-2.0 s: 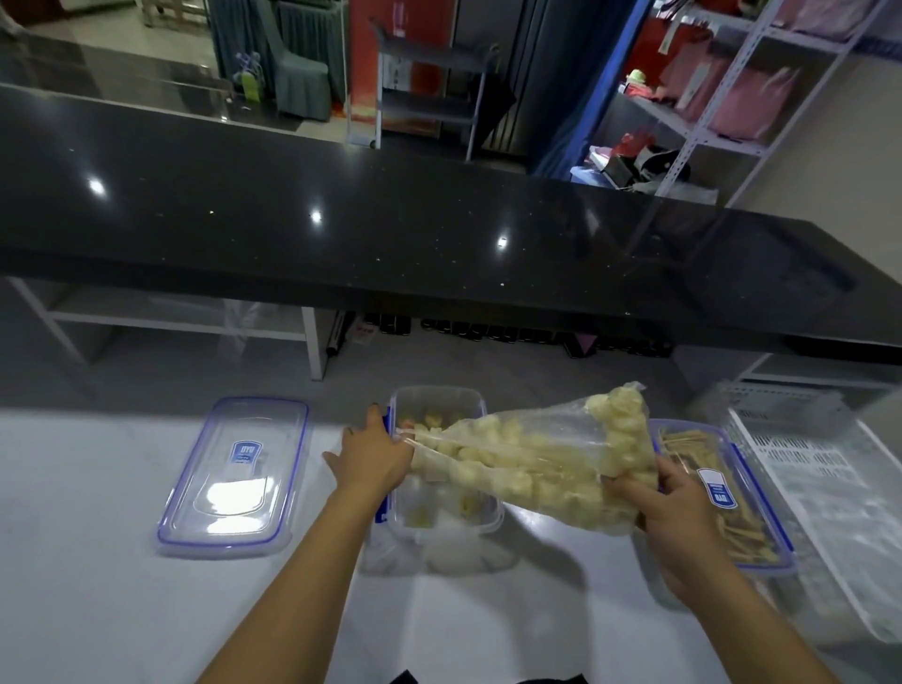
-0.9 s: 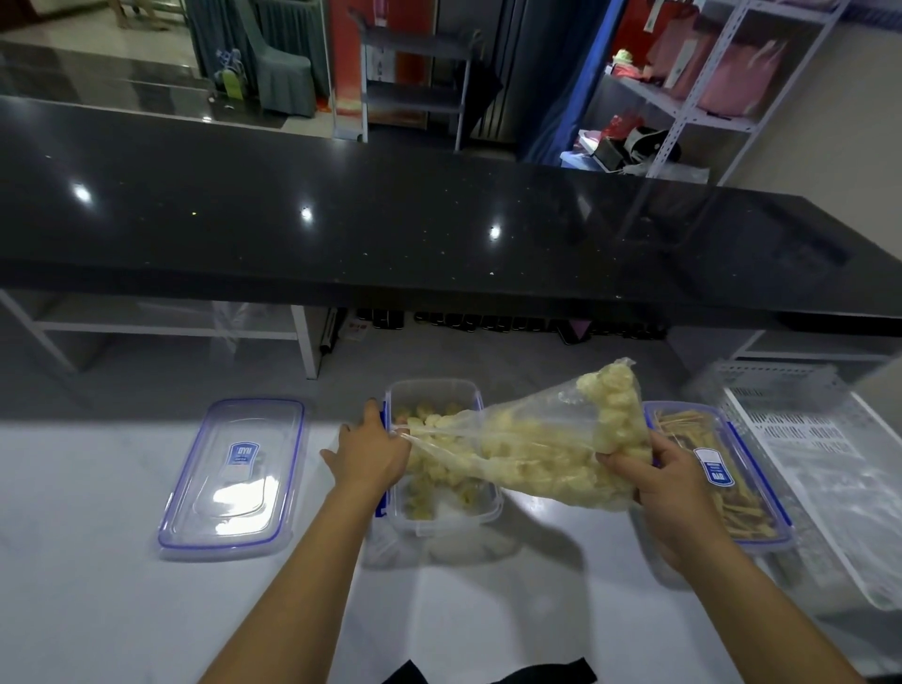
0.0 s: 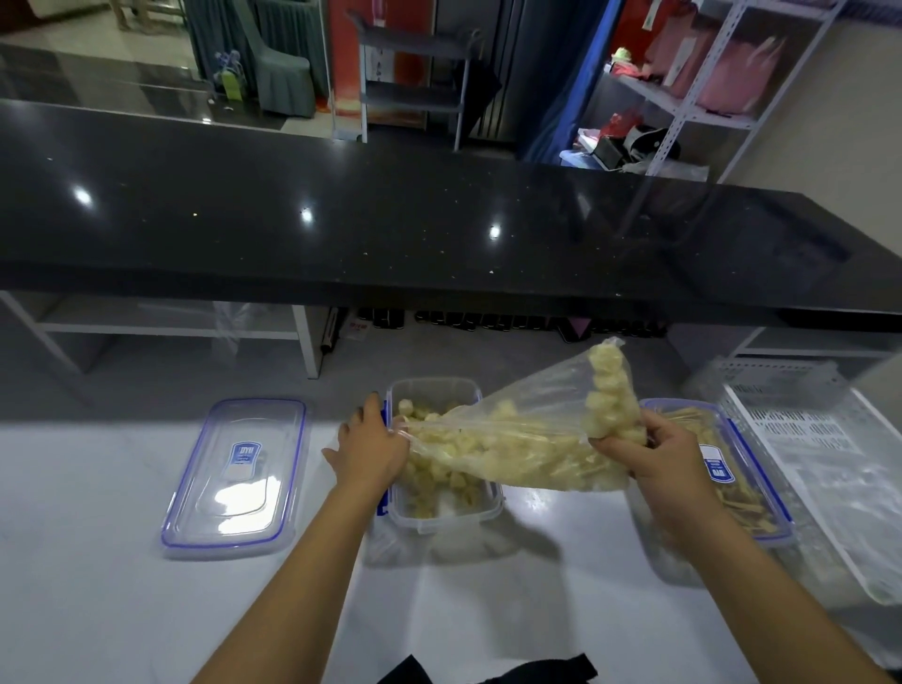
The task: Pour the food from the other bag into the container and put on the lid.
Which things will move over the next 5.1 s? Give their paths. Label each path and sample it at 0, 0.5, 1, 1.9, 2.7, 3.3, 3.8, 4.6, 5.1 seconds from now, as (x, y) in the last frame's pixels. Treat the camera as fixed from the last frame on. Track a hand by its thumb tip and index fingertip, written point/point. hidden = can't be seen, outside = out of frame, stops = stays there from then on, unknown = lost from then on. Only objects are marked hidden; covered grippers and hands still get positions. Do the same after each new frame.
clear plastic bag: (533, 433) (462, 402) (444, 440) (455, 446) (461, 443) (464, 436) (488, 499) (490, 462) (512, 439)
batch of pale yellow food pieces: (514, 454) (457, 437) (443, 457) (448, 462) (451, 461) (452, 458) (474, 532) (474, 524) (469, 523)
left hand: (394, 432)/(375, 394) (419, 470)/(410, 407) (427, 392)/(431, 385) (407, 429)/(408, 419) (398, 414)/(400, 405) (413, 448)/(410, 430) (428, 544)/(409, 496) (426, 446)/(427, 432) (457, 480)/(434, 437)
right hand: (591, 444)/(595, 419) (496, 386)/(499, 355) (471, 423)/(464, 404) (495, 431)/(498, 406) (535, 407)/(527, 401) (504, 470)/(494, 448) (554, 533)/(550, 498) (573, 468)/(570, 462) (550, 498)/(544, 488)

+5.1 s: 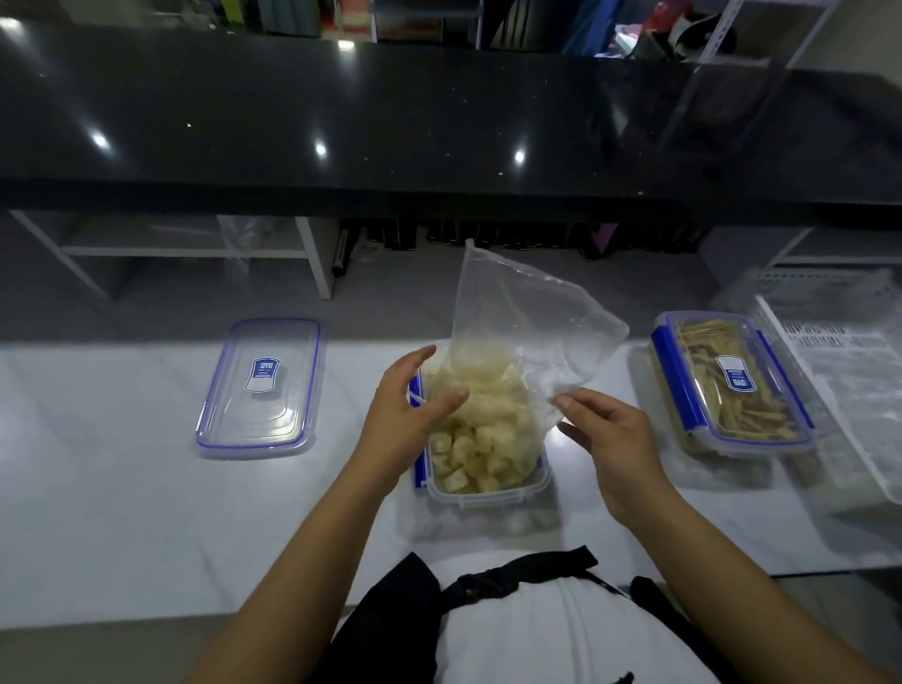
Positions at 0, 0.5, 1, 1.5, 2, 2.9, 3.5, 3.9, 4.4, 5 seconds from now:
clear plastic bag: (519, 346) (549, 336) (548, 329) (577, 298) (589, 300) outside outside (874, 447) (848, 399) (848, 399)
left hand: (463, 384)/(441, 345) (478, 350)/(446, 312) (495, 311)/(492, 316) (499, 300)/(501, 298) (514, 301)/(515, 298) (853, 358)/(859, 369) outside/(890, 330) (870, 428)/(840, 378) (846, 364)/(825, 304) (598, 549)/(535, 493)
right hand: (557, 401)/(551, 393) (569, 389)/(563, 382) (587, 394)/(585, 389) (642, 358)/(638, 355) (676, 339)/(675, 334) outside outside/(894, 354) (890, 418)/(873, 379) outside (720, 548)/(679, 490)

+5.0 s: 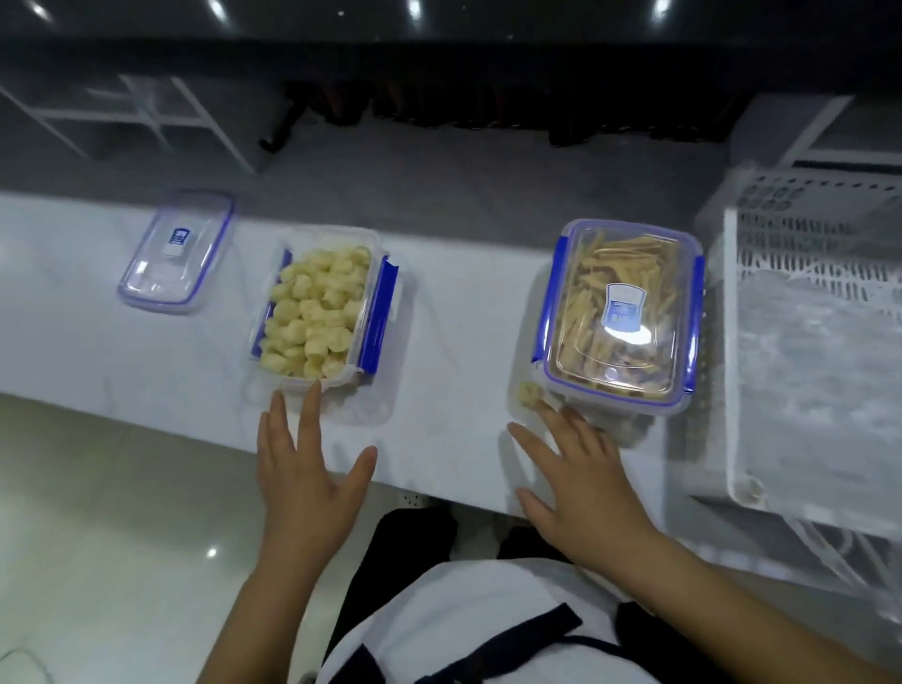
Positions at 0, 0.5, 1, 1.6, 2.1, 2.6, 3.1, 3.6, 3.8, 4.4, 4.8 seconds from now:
clear container with blue clips for pale round food: (324, 310) (324, 310) (324, 310) (324, 310) (324, 310) (324, 310) (322, 307) (322, 276) (337, 310) (368, 337) (369, 336)
clear lid with blue rim and label: (176, 250) (176, 250) (176, 250) (176, 250) (171, 257) (261, 285) (304, 290) (300, 257) (312, 289) (347, 323) (353, 325)
batch of pale yellow food pieces: (317, 313) (317, 313) (317, 313) (317, 313) (317, 313) (317, 313) (311, 301) (305, 267) (313, 302) (344, 330) (338, 322)
single pale yellow food piece: (528, 394) (462, 338) (386, 274) hidden hidden hidden hidden hidden hidden hidden hidden
left hand: (371, 452)/(315, 387) (285, 387)/(225, 314) (222, 365)/(236, 309) (194, 293)/(153, 245) (192, 296)/(166, 243) (274, 354)/(259, 267) (258, 298)/(269, 263) (257, 269)/(264, 236) (265, 293)/(268, 260) (295, 324)/(301, 292) (303, 325)/(298, 285)
right hand: (518, 489)/(511, 424) (434, 428)/(426, 382) (314, 273)/(310, 256) (255, 334)/(301, 286) (229, 306)/(267, 252) (265, 296)/(255, 252) (334, 291)/(322, 263) (333, 263)/(308, 237) (346, 299)/(318, 261) (380, 333)/(388, 301) (335, 299)/(360, 254)

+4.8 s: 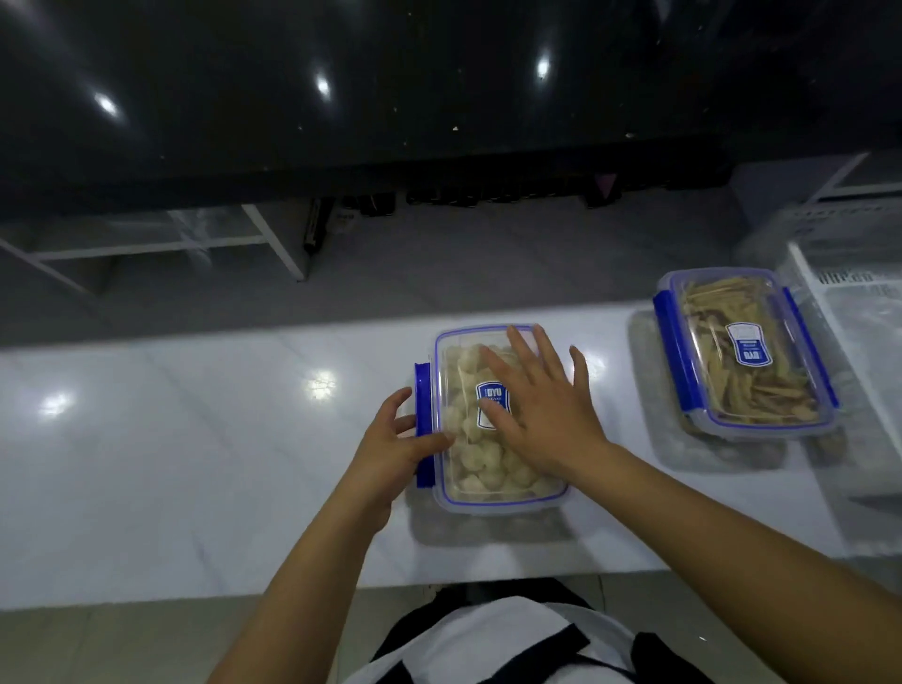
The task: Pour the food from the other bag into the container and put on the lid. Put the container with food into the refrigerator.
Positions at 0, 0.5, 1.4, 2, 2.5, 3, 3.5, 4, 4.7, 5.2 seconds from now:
clear container with blue clips for pale round food: (493, 420) (495, 422) (482, 408) (489, 413) (491, 416) (485, 418) (441, 447) outside outside outside
clear lid with blue rim and label: (496, 415) (495, 412) (484, 403) (492, 409) (496, 410) (488, 412) (424, 447) outside outside hidden
batch of pale yellow food pieces: (493, 422) (493, 422) (493, 422) (493, 422) (497, 417) (490, 421) (425, 459) outside outside hidden
left hand: (454, 429)/(417, 387) (447, 420)/(432, 380) (442, 416)/(423, 375) (455, 438)/(428, 391) (472, 456)/(434, 404) (456, 471)/(436, 419) (342, 516)/(358, 420) outside outside outside
right hand: (483, 395)/(485, 343) (481, 390)/(484, 343) (526, 383)/(572, 337) (536, 415)/(539, 370) (553, 443)/(561, 398) (539, 452)/(545, 417) (462, 539)/(491, 486) outside outside unknown

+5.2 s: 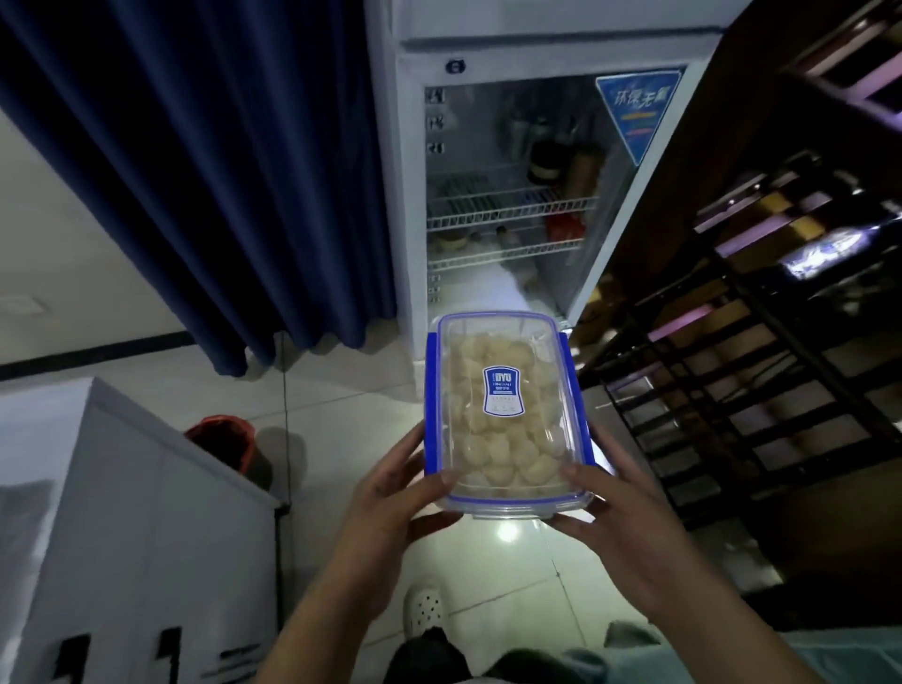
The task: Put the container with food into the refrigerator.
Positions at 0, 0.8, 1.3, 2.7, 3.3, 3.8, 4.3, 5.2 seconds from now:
clear container with blue clips for pale round food: (505, 415) (558, 229) (538, 213) (767, 381) (895, 448) outside outside (646, 266)
clear lid with blue rim and label: (503, 403) (561, 212) (537, 195) (784, 362) outside outside outside (654, 249)
batch of pale yellow food pieces: (503, 415) (560, 223) (537, 210) (768, 378) (896, 450) outside outside (647, 263)
glass refrigerator door: (528, 190) (528, 190) (529, 212) (594, 272) (674, 276) (701, 263) (710, 255) (679, 258)
left hand: (455, 473)/(439, 418) (445, 156)/(398, 146) (420, 139)/(404, 129) (608, 268)/(601, 253) (856, 299)/outside outside outside (613, 269)/(604, 238)
right hand: (560, 476)/(567, 415) (600, 235)/(595, 223) (563, 220)/(569, 214) (794, 426)/(817, 415) outside outside outside (689, 293)/(706, 281)

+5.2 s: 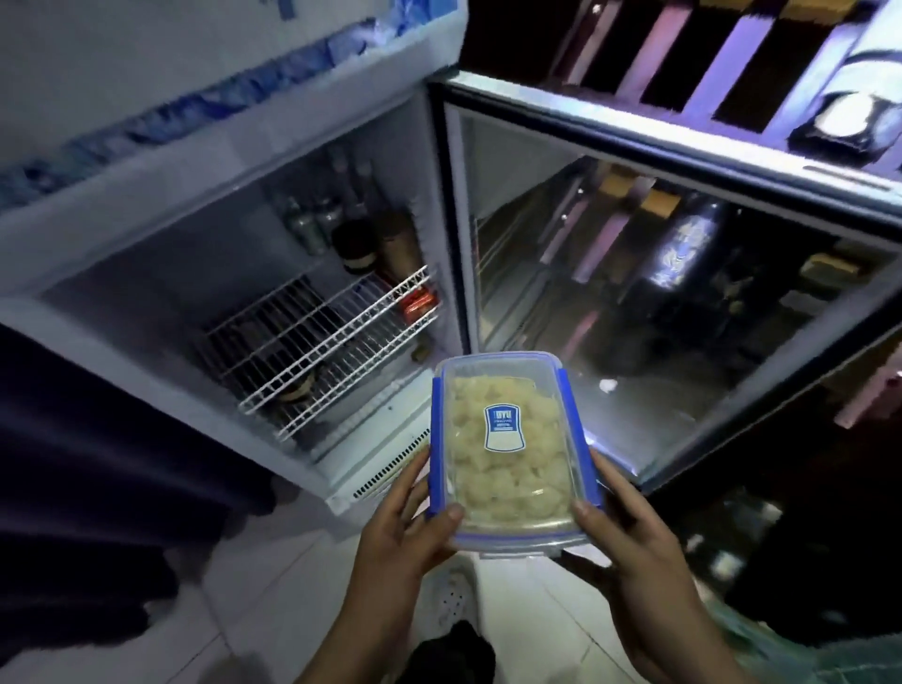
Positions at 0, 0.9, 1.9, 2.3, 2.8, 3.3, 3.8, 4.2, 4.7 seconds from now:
clear container with blue clips for pale round food: (509, 454) (397, 348) (325, 291) (328, 291) (328, 289) (328, 289) (328, 289) hidden hidden
clear lid with blue rim and label: (506, 441) (390, 337) (319, 281) (322, 282) (320, 281) (320, 281) (320, 281) hidden hidden
batch of pale yellow food pieces: (507, 454) (396, 347) (324, 288) (328, 290) (327, 289) (327, 289) (327, 289) hidden hidden
left hand: (465, 517)/(436, 449) (380, 375)/(353, 361) (312, 310)/(301, 306) (315, 315)/(303, 308) (352, 321)/(302, 308) (428, 397)/(368, 381) (415, 548)/(322, 555) outside unknown
right hand: (578, 513)/(590, 450) (445, 368)/(431, 324) (360, 297)/(361, 292) (378, 313)/(357, 290) (379, 321)/(359, 286) (420, 377)/(399, 351) (418, 532)/(372, 493) outside unknown

